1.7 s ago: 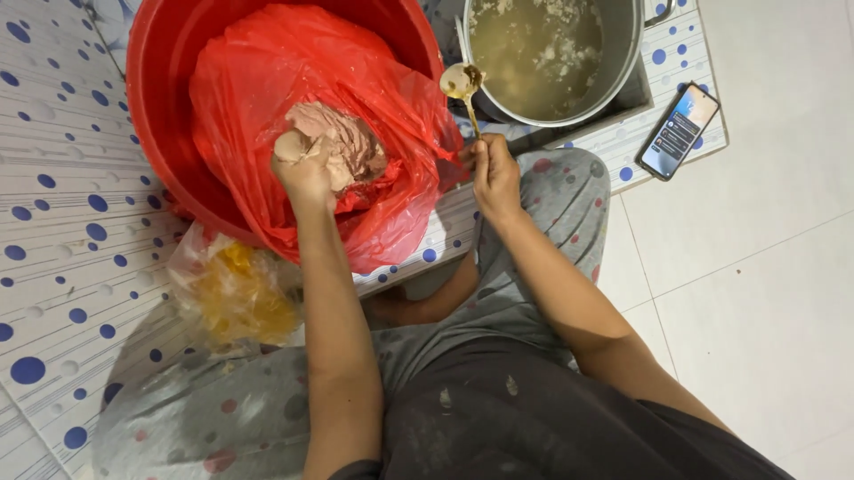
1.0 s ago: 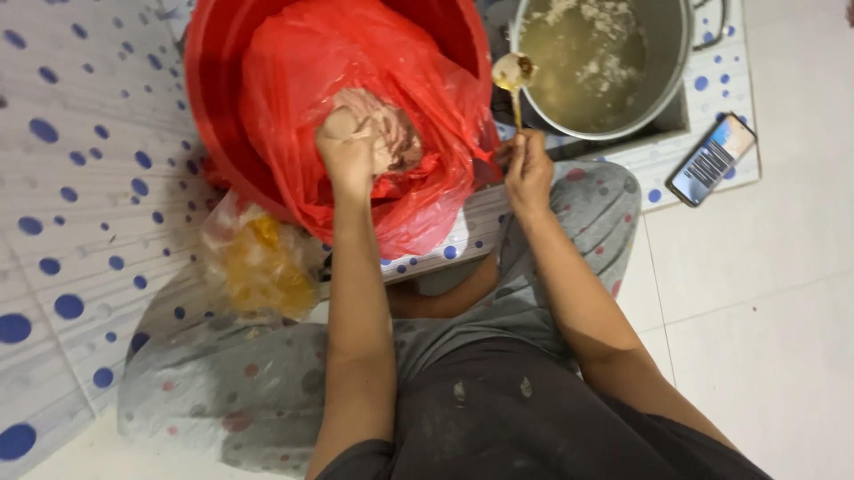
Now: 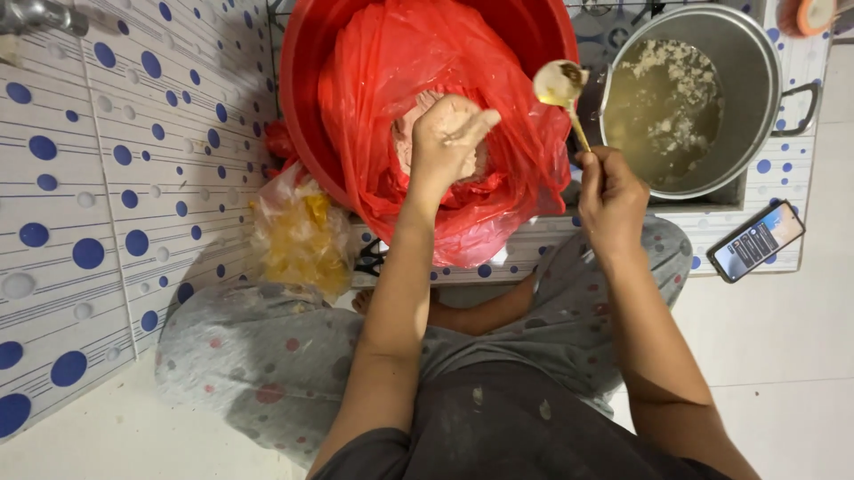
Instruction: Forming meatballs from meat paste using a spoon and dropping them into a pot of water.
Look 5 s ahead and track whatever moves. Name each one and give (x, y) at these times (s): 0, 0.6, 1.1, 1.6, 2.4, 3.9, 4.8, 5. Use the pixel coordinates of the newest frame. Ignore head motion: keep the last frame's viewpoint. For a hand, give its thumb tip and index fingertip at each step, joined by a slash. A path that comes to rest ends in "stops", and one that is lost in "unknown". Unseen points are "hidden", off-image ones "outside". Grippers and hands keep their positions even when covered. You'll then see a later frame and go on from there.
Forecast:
gold metal spoon: (572, 111) (492, 134) (566, 148) (659, 123) (503, 172) (574, 196) (563, 146) (573, 123)
pale pink meatball: (451, 120) (458, 126) (539, 127) hidden hidden hidden hidden hidden
left hand: (491, 114)/(480, 116) (489, 135)/(481, 126) (470, 143)/(470, 141) (467, 134)/(460, 142) (498, 137)/(492, 126) (502, 108)/(497, 97) (484, 109)/(473, 119) (493, 102)/(478, 115)
right hand: (592, 157)/(581, 162) (537, 164)/(524, 156) (602, 180)/(593, 175) (674, 145)/(670, 141) (538, 196)/(527, 191) (605, 232)/(596, 224) (591, 185)/(581, 174) (600, 168)/(594, 156)

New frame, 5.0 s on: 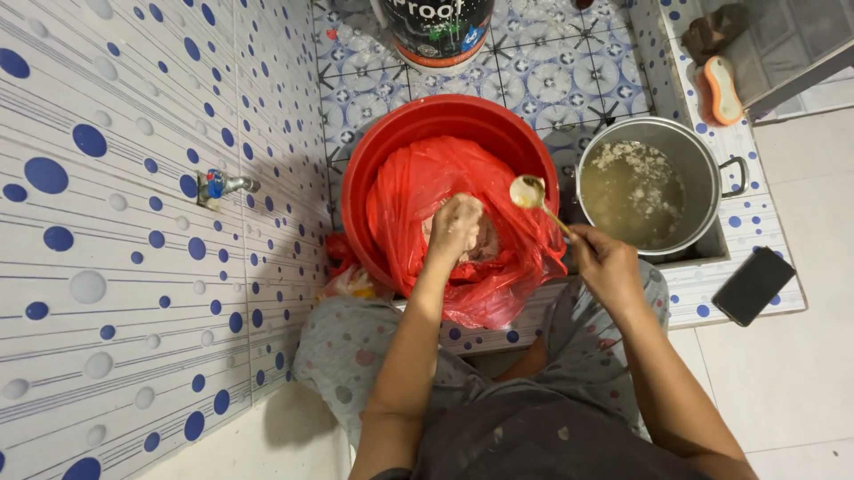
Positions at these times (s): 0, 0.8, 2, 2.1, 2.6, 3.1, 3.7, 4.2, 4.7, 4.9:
gold metal spoon: (546, 211) (497, 220) (577, 194) (529, 234) (495, 250) (555, 244) stops
left hand: (486, 203)/(478, 213) (481, 222)/(478, 215) (479, 210)/(467, 212) (481, 211)/(466, 207) (465, 211)/(466, 209) (485, 224)/(470, 226) (486, 226)/(473, 227) (485, 222)/(478, 216) (484, 215)/(479, 211) (485, 222)/(475, 221)
right hand: (572, 239)/(567, 232) (528, 245)/(517, 238) (596, 233)/(591, 214) (558, 255)/(549, 242) (526, 263)/(517, 256) (571, 269)/(565, 262) (564, 267)/(559, 260) stops

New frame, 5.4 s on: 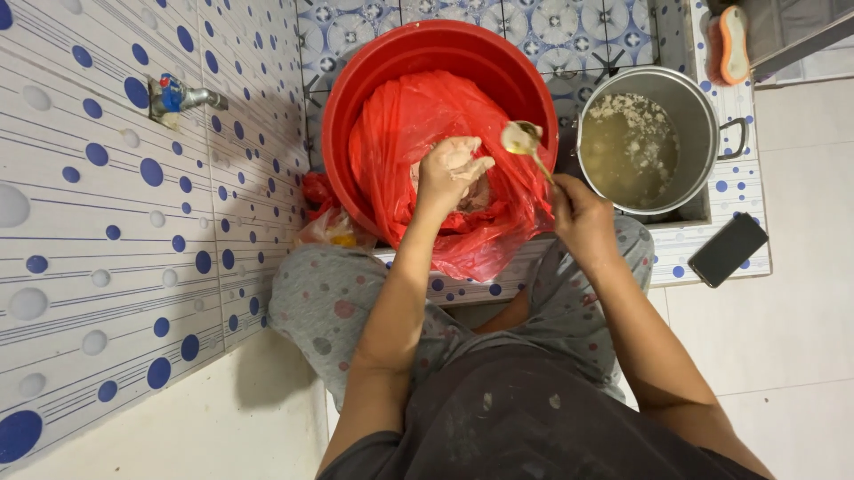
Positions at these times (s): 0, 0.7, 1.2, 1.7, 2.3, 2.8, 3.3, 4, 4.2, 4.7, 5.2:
gold metal spoon: (536, 157) (497, 182) (616, 154) (619, 160) (580, 145) (487, 197) (522, 193) (540, 197) (539, 197) (541, 198) (539, 170)
pale pink meatball: (456, 156) (473, 171) (602, 138) hidden hidden hidden hidden hidden hidden hidden hidden
left hand: (492, 161)/(480, 145) (474, 181)/(472, 175) (461, 176)/(466, 167) (464, 171)/(466, 170) (469, 158)/(460, 149) (484, 168)/(480, 168) (445, 150)/(435, 154) (472, 168)/(463, 156) (472, 173)/(463, 171) (480, 176)/(473, 169) (490, 171)/(478, 157)
right hand: (556, 190)/(549, 179) (524, 206)/(513, 197) (632, 176)/(627, 170) (638, 176)/(633, 168) (608, 179)/(599, 168) (512, 205)/(503, 205) (546, 222)/(533, 211) (551, 220)/(546, 215) (550, 221)/(545, 215) (552, 221)/(547, 216) (555, 201)/(550, 190)

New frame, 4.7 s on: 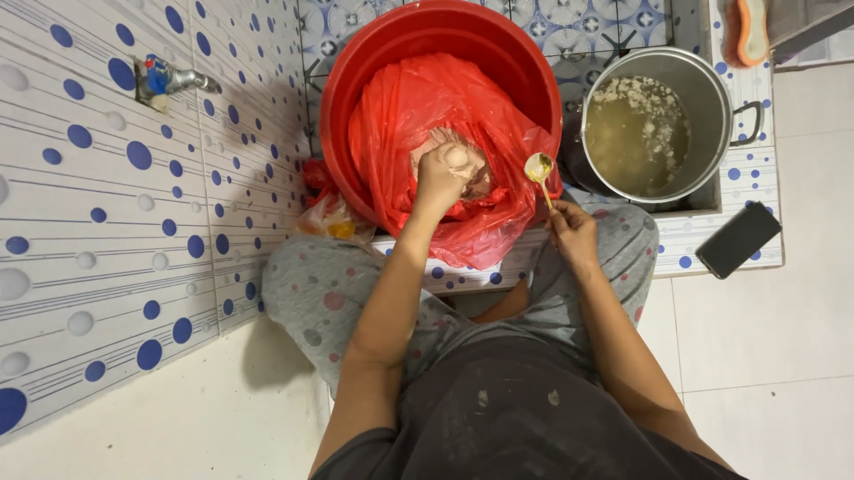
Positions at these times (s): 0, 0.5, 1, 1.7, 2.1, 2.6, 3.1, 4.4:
gold metal spoon: (544, 187) (541, 158) (493, 159) (626, 143) (620, 148) (626, 149) (626, 150) (619, 148)
pale pink meatball: (456, 157) (454, 154) (459, 159) (612, 129) hidden hidden hidden hidden
handful of pink meat paste: hidden hidden hidden hidden hidden hidden (464, 198) (424, 132)
left hand: (481, 163)/(474, 156) (490, 158)/(479, 144) (484, 169)/(478, 165) (455, 176)/(457, 169) (454, 166)/(450, 165) (468, 188)/(467, 182) (473, 212)/(471, 204) (447, 125)/(437, 108)
right hand: (555, 210)/(550, 205) (557, 190)/(552, 178) (526, 190)/(511, 172) (640, 167)/(635, 161) (643, 167)/(634, 159) (630, 180)/(626, 172) (628, 180)/(625, 172) (622, 180)/(620, 171)

